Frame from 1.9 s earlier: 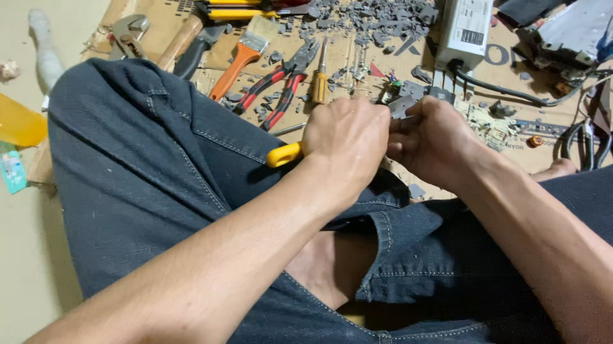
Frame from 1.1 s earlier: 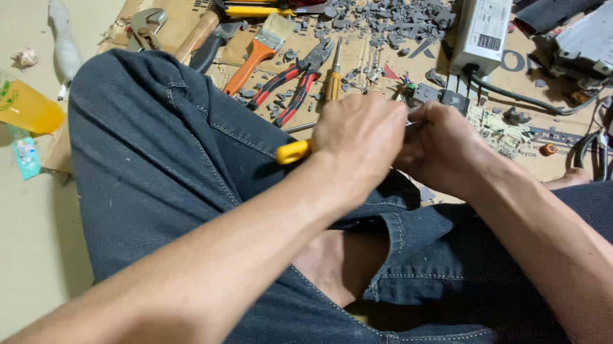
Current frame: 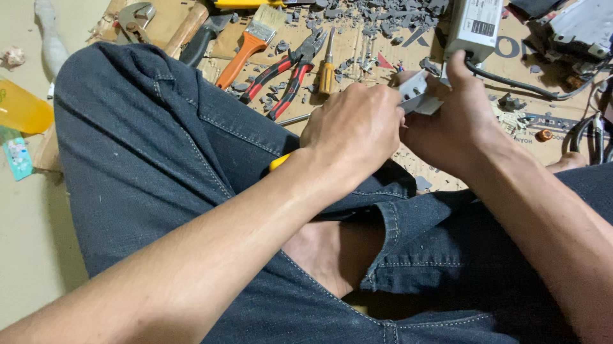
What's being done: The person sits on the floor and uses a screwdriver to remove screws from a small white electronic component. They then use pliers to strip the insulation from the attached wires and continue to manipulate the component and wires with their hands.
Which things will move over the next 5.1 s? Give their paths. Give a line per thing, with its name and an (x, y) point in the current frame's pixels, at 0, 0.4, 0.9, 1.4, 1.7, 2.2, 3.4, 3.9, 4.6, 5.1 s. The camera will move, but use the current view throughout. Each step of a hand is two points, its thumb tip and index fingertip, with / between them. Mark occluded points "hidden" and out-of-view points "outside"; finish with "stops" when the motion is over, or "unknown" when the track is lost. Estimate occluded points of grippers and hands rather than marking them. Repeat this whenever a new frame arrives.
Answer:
yellow-handled knife: (282, 161) (426, 119) (425, 116) (301, 167) (304, 165) (306, 160) (295, 163) (301, 166) (301, 145) (302, 148)
left hand: (397, 114)/(385, 124) (422, 129)/(417, 139) (415, 124)/(410, 135) (398, 112)/(388, 114) (397, 116)/(385, 111) (387, 118)/(385, 114) (387, 107)/(374, 133) (392, 114)/(382, 133) (391, 100)/(379, 119) (392, 106)/(382, 118)
right hand: (462, 50)/(405, 74) (472, 69)/(425, 68) (471, 60)/(429, 70) (464, 56)/(421, 75) (463, 64)/(427, 74) (466, 74)/(431, 83) (467, 67)/(444, 84) (465, 64)/(445, 88) (466, 61)/(439, 86) (469, 58)/(438, 87)

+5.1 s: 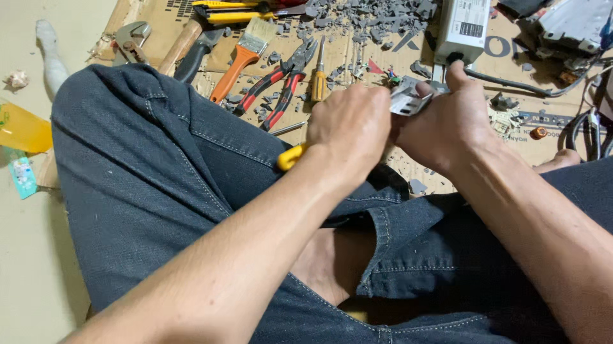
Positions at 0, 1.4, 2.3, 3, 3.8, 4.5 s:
yellow-handled knife: (294, 156) (258, 141) (377, 92) (378, 91) (376, 77) (372, 84)
small slotted metal bracket: (409, 98) (385, 99) (383, 85) (387, 89) (389, 82) (382, 92)
left hand: (381, 111)/(372, 123) (350, 100)/(352, 102) (358, 103)/(361, 100) (370, 105)/(367, 106) (365, 88)/(363, 96) (359, 102)/(361, 112)
right hand: (455, 61)/(425, 91) (442, 45)/(368, 97) (387, 99)/(373, 80) (391, 102)/(383, 88) (383, 85)/(366, 81) (374, 95)/(363, 91)

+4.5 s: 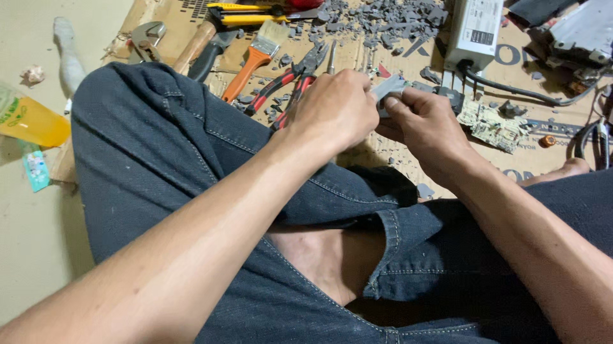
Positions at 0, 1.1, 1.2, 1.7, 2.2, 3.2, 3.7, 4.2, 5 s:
yellow-handled knife: (383, 90) (386, 113) (385, 123) (332, 151) (332, 151) (364, 133) (361, 108) (388, 21) (298, 50)
small slotted metal bracket: (391, 97) (351, 76) (351, 76) (351, 76) (355, 90) hidden hidden hidden hidden
circuit board with gray potting: (467, 112) (467, 112) (467, 112) (467, 112) (467, 112) (467, 112) (467, 112) (467, 112) (424, 89)
left hand: (370, 107)/(371, 116) (373, 128)/(363, 128) (370, 132)/(355, 131) (363, 99)/(349, 105) (364, 120)/(357, 117) (356, 154)/(344, 137) (360, 132)/(346, 112) (414, 61)/(371, 67) (310, 101)/(304, 80)
right hand: (384, 100)/(373, 96) (417, 89)/(406, 93) (412, 104)/(402, 99) (414, 103)/(406, 109) (393, 113)/(389, 121) (385, 128)/(381, 135) (371, 135)/(369, 134) (303, 115)/(306, 105) (422, 112)/(430, 83)

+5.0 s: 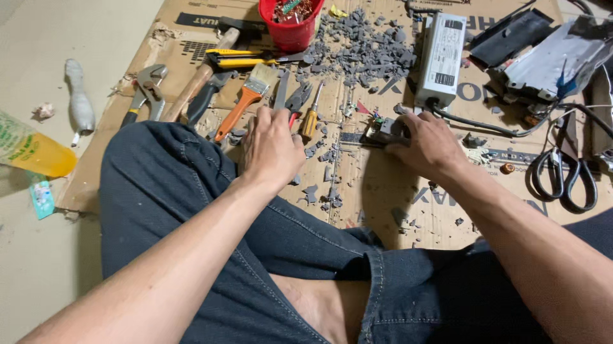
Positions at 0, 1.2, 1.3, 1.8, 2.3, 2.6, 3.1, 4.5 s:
yellow-handled knife: (280, 100) (272, 118) stops
small amber-handled screwdriver: (311, 117) (307, 115) (309, 120) (330, 149) hidden hidden hidden (360, 161)
circuit board with gray potting: (391, 131) (355, 160) (354, 157) (373, 158) (387, 157) (389, 155) (385, 155) (381, 148)
left hand: (293, 140)/(288, 121) (305, 150)/(306, 142) (304, 147)/(302, 135) (322, 158)/(325, 160) (353, 174)/(343, 177) (362, 166)/(356, 173) (361, 189)/(362, 184) (353, 168)/(362, 165)
right hand: (396, 146)/(403, 121) (334, 162)/(353, 153) (337, 158)/(353, 152) (371, 174)/(374, 147) (377, 166)/(390, 147) (377, 170)/(384, 148) (380, 171)/(389, 150) (368, 157)/(376, 137)

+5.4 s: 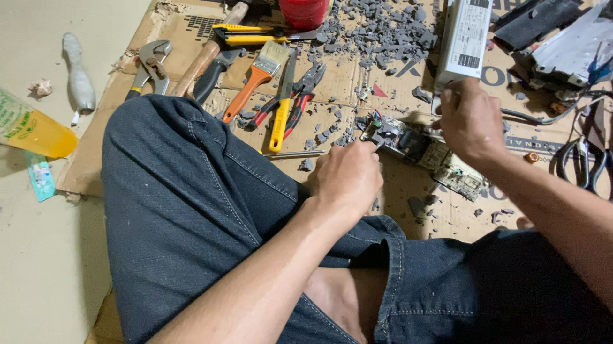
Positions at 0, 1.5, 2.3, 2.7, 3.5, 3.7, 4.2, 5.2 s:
small amber-handled screwdriver: (377, 147) hidden (388, 145) (385, 143) (379, 137) hidden hidden (392, 148)
circuit board with gray potting: (423, 153) (411, 139) (404, 139) (411, 138) (426, 152) (420, 148) (416, 140) (409, 142)
left hand: (374, 163)/(378, 165) (366, 144)/(367, 145) (374, 152)/(371, 148) (382, 134)/(374, 134) (372, 152)/(373, 149) (362, 145)/(364, 157) (382, 152)/(382, 156) (387, 162)/(390, 155)
right hand: (450, 88)/(447, 96) (400, 158)/(406, 134) (402, 158)/(406, 133) (395, 151)/(406, 136) (417, 110)/(426, 104) (409, 147)/(427, 122) (411, 153)/(408, 129) (397, 149)/(408, 140)

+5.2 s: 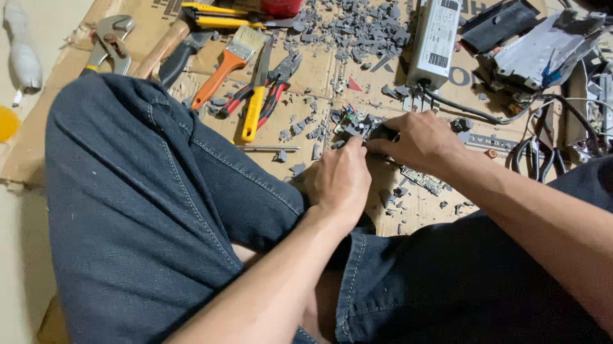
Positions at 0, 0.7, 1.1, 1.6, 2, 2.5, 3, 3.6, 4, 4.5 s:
small amber-handled screwdriver: (365, 140) (348, 143) (352, 143) (356, 142) (359, 141) (358, 139) (357, 139) (355, 138) hidden hidden
circuit board with gray potting: (381, 134) (397, 146) (391, 137) (383, 129) (378, 132) (377, 130) (389, 140) (380, 132) (384, 126) (381, 134)
left hand: (360, 153)/(363, 146) (343, 157)/(347, 144) (363, 125)/(357, 122) (356, 130)/(356, 140) (347, 154)/(352, 154) (348, 144)/(353, 148) (365, 108)/(356, 110) (345, 146)/(352, 150) (343, 134)/(340, 140) (347, 122)/(344, 115)
right hand: (370, 141)/(380, 133) (404, 97)/(414, 85) (373, 150)/(381, 127) (369, 152)/(378, 134) (370, 147)/(378, 129) (371, 149)/(380, 127) (372, 152)/(374, 131) (369, 135)/(377, 127) (368, 139)/(379, 112) (365, 151)/(375, 127)

